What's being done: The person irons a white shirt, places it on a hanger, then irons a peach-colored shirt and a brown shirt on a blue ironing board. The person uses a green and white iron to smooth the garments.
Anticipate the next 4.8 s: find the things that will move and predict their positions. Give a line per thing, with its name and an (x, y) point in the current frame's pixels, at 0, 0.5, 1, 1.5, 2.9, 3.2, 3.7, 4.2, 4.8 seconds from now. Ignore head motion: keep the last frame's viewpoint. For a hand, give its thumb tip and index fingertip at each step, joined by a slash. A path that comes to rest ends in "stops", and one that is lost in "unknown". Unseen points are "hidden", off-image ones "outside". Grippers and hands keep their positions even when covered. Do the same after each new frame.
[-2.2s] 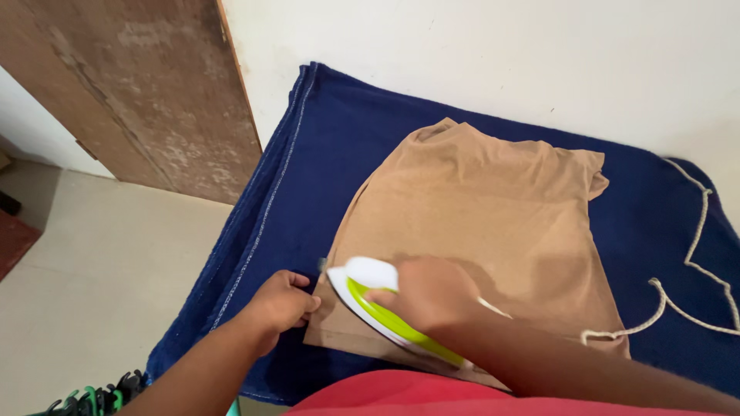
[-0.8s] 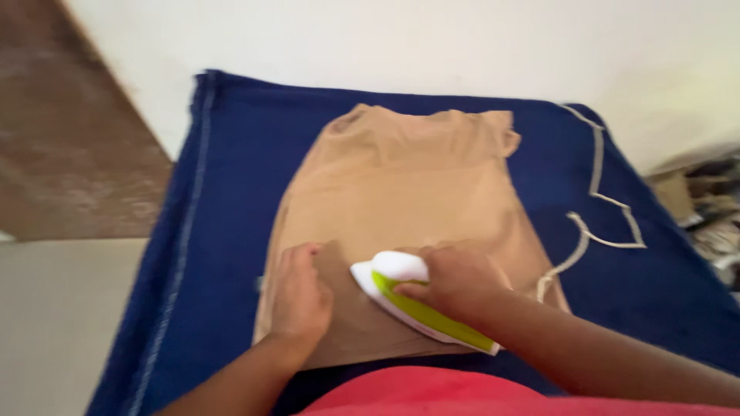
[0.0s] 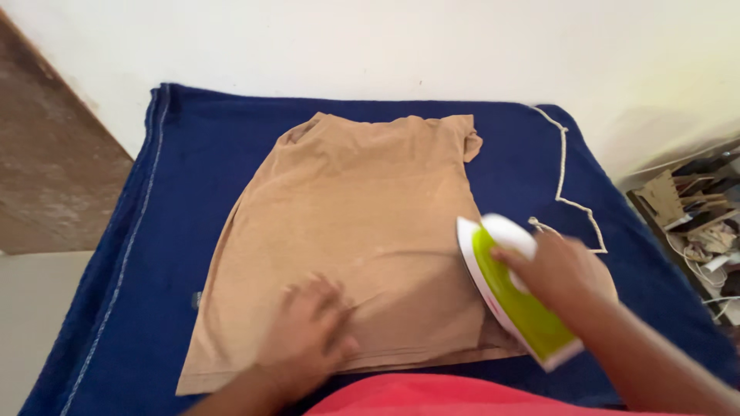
green and white iron: (517, 289) (487, 251) (507, 238) (521, 255) (482, 347) (400, 352) (438, 346) (507, 267) (540, 298)
light brown T-shirt: (358, 243) (361, 238) (384, 229) (383, 233) (357, 243) (365, 238) (372, 241) (362, 245) (363, 248)
left hand: (351, 340)/(348, 305) (387, 364)/(384, 352) (497, 326)/(485, 308) (504, 366)/(502, 348) (203, 349)/(189, 357) (208, 351)/(197, 361) (212, 346)/(201, 353) (233, 318)/(190, 314) (235, 316)/(191, 314)
right hand: (494, 253)/(537, 266) (458, 251)/(476, 224) (471, 243)/(483, 218) (471, 267)/(480, 239) (443, 320)/(457, 294) (381, 334)/(398, 301) (417, 320)/(417, 276) (483, 224)/(522, 229) (506, 255)/(547, 258)

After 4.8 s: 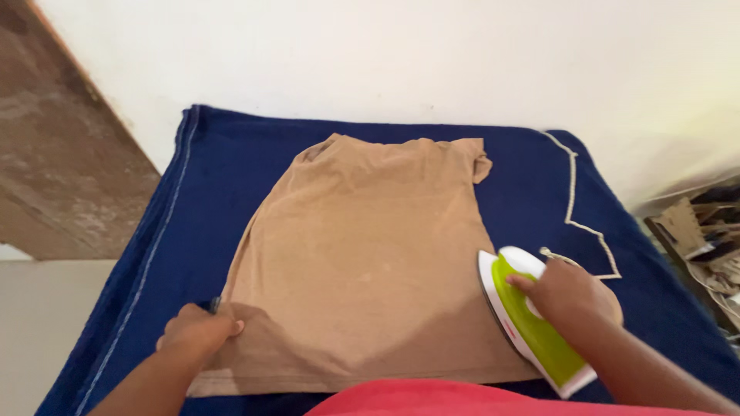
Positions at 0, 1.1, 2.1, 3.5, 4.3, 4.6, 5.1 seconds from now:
green and white iron: (534, 319) (625, 259) stops
light brown T-shirt: (368, 263) (367, 263) (374, 268) (387, 283) (385, 269) stops
left hand: (240, 324)/(198, 319) (237, 324)/(199, 325) (219, 328)/(199, 329) (276, 205)/(263, 211) (258, 156)/(256, 167) (276, 271)/(262, 282) (241, 288)/(230, 295)
right hand: (507, 277)/(550, 283) (615, 272)/(641, 281) (550, 377)/(537, 366) (497, 229)/(490, 222) (504, 168)/(516, 181) (493, 274)/(517, 268) (523, 308)/(532, 296)

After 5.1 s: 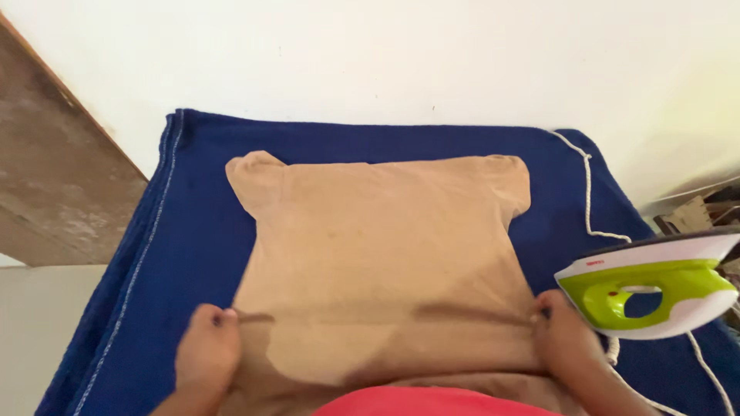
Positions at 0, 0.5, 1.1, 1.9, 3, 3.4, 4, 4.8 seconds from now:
green and white iron: (647, 288) (647, 288) (592, 250) (517, 281) (523, 348) (327, 367) (254, 380) (212, 361)
light brown T-shirt: (384, 275) (376, 278) (376, 280) (378, 278) (380, 285) (385, 261) (379, 259) (389, 258)
left hand: (232, 310)/(221, 317) (222, 335)/(212, 353) (232, 320)/(223, 327) (226, 321)/(226, 333) (215, 306)/(220, 311) (229, 301)/(230, 305) (224, 304)/(221, 313) (222, 353)/(207, 334)
right hand: (534, 318)/(543, 304) (546, 340)/(566, 337) (589, 229)/(620, 253) (494, 240)/(523, 241) (486, 307)/(531, 299) (322, 347)/(366, 315) (269, 335)/(317, 314) (222, 341)/(271, 315)

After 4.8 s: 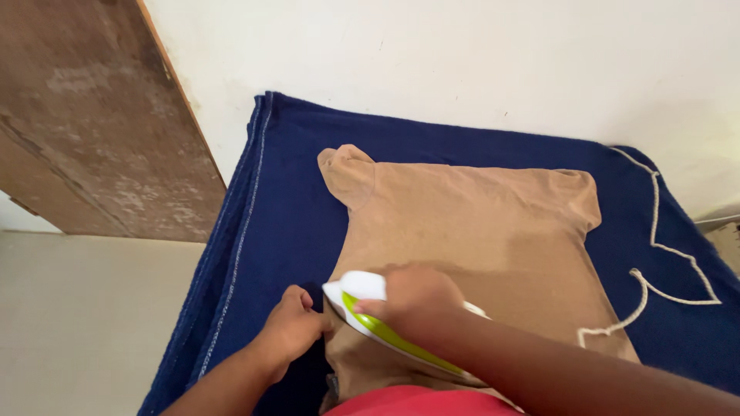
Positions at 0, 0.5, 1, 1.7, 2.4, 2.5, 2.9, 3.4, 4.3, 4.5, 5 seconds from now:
green and white iron: (387, 324) (418, 338) (528, 331) (491, 364) (596, 279) (594, 266) (577, 281) (461, 252) (446, 266) (489, 308) (395, 250)
light brown T-shirt: (468, 257) (462, 263) (450, 271) (455, 279) (457, 284) (455, 281) (451, 281) (453, 302) (466, 281) (462, 262) (461, 274)
left hand: (330, 325)/(312, 307) (323, 320)/(306, 306) (316, 322)/(306, 313) (320, 316)/(313, 313) (343, 240)/(324, 255) (349, 223)/(330, 241) (346, 205)/(334, 208) (335, 208)/(326, 213) (336, 270)/(334, 281) stops
right hand: (357, 311)/(389, 294) (387, 324)/(395, 295) (498, 306)/(526, 304) (475, 377)/(487, 340) (572, 234)/(601, 258) (568, 226)/(598, 244) (552, 261)/(579, 255) (441, 244)/(456, 228) (434, 252)/(445, 240) (460, 288)/(472, 264) (367, 227)/(390, 227)

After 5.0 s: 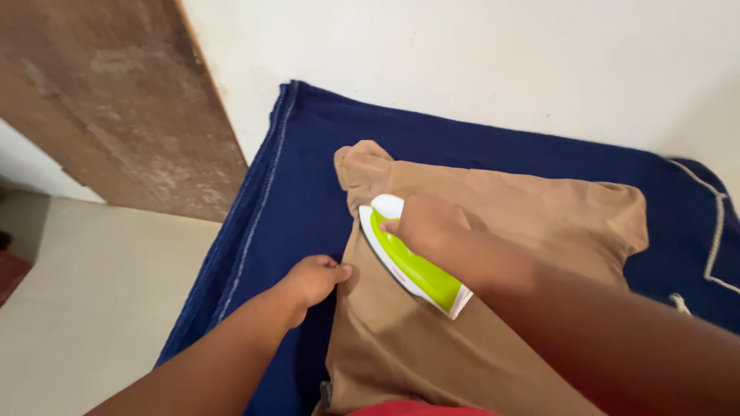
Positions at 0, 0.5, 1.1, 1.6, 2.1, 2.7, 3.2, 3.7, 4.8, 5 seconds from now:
green and white iron: (410, 257) (412, 279) (425, 298) (437, 305) (397, 272) (391, 301) (465, 347) (400, 317) (659, 414) (647, 343)
light brown T-shirt: (480, 289) (490, 274) (494, 276) (492, 269) (488, 266) (491, 276) (487, 270) (493, 283) (481, 307) (481, 304)
left hand: (350, 269)/(345, 279) (355, 275)/(350, 287) (353, 280)/(349, 290) (355, 286)/(345, 293) (349, 307)/(343, 319) (351, 308)/(349, 322) (349, 320)/(341, 335) (345, 330)/(341, 340) (369, 302)/(326, 284) (370, 300)/(327, 283)
right hand: (383, 230)/(408, 232) (388, 253)/(416, 256) (402, 273)/(426, 270) (414, 285)/(426, 268) (374, 251)/(392, 240) (375, 285)/(386, 267) (443, 338)/(468, 314) (378, 306)/(397, 284) (632, 363)/(673, 376) (629, 298)/(652, 314)

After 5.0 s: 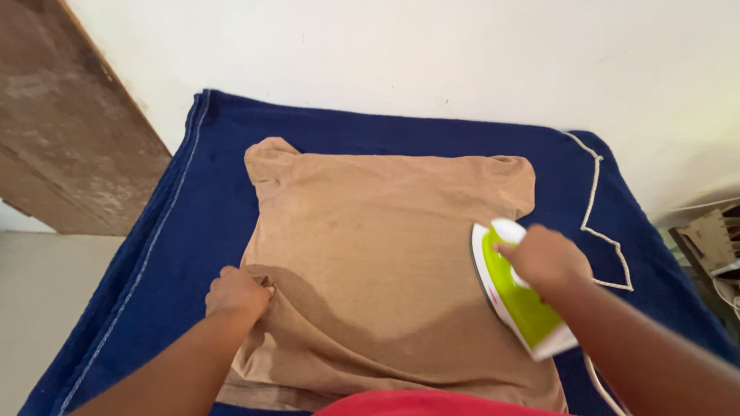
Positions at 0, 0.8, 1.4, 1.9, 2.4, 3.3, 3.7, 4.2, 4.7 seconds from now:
green and white iron: (518, 287) (496, 253) (522, 322) (503, 310) (339, 312) (272, 280) (263, 299) (279, 312) (260, 246)
light brown T-shirt: (387, 277) (390, 268) (379, 259) (380, 271) (375, 249) (360, 246) (373, 245) (358, 243) (375, 242)
left hand: (273, 288)/(231, 278) (251, 250)/(249, 254) (270, 284)/(236, 273) (234, 296)/(232, 308) (234, 305)/(230, 319) (233, 317)/(227, 329) (240, 317)/(237, 324) (231, 311)/(229, 315) (246, 271)/(242, 266)
right hand: (497, 248)/(524, 260) (474, 218)/(505, 221) (499, 305)/(531, 295) (476, 301)/(497, 281) (315, 306)/(343, 280) (243, 264)/(280, 252) (236, 283)/(271, 264) (252, 301)/(267, 264) (233, 227)/(263, 219)

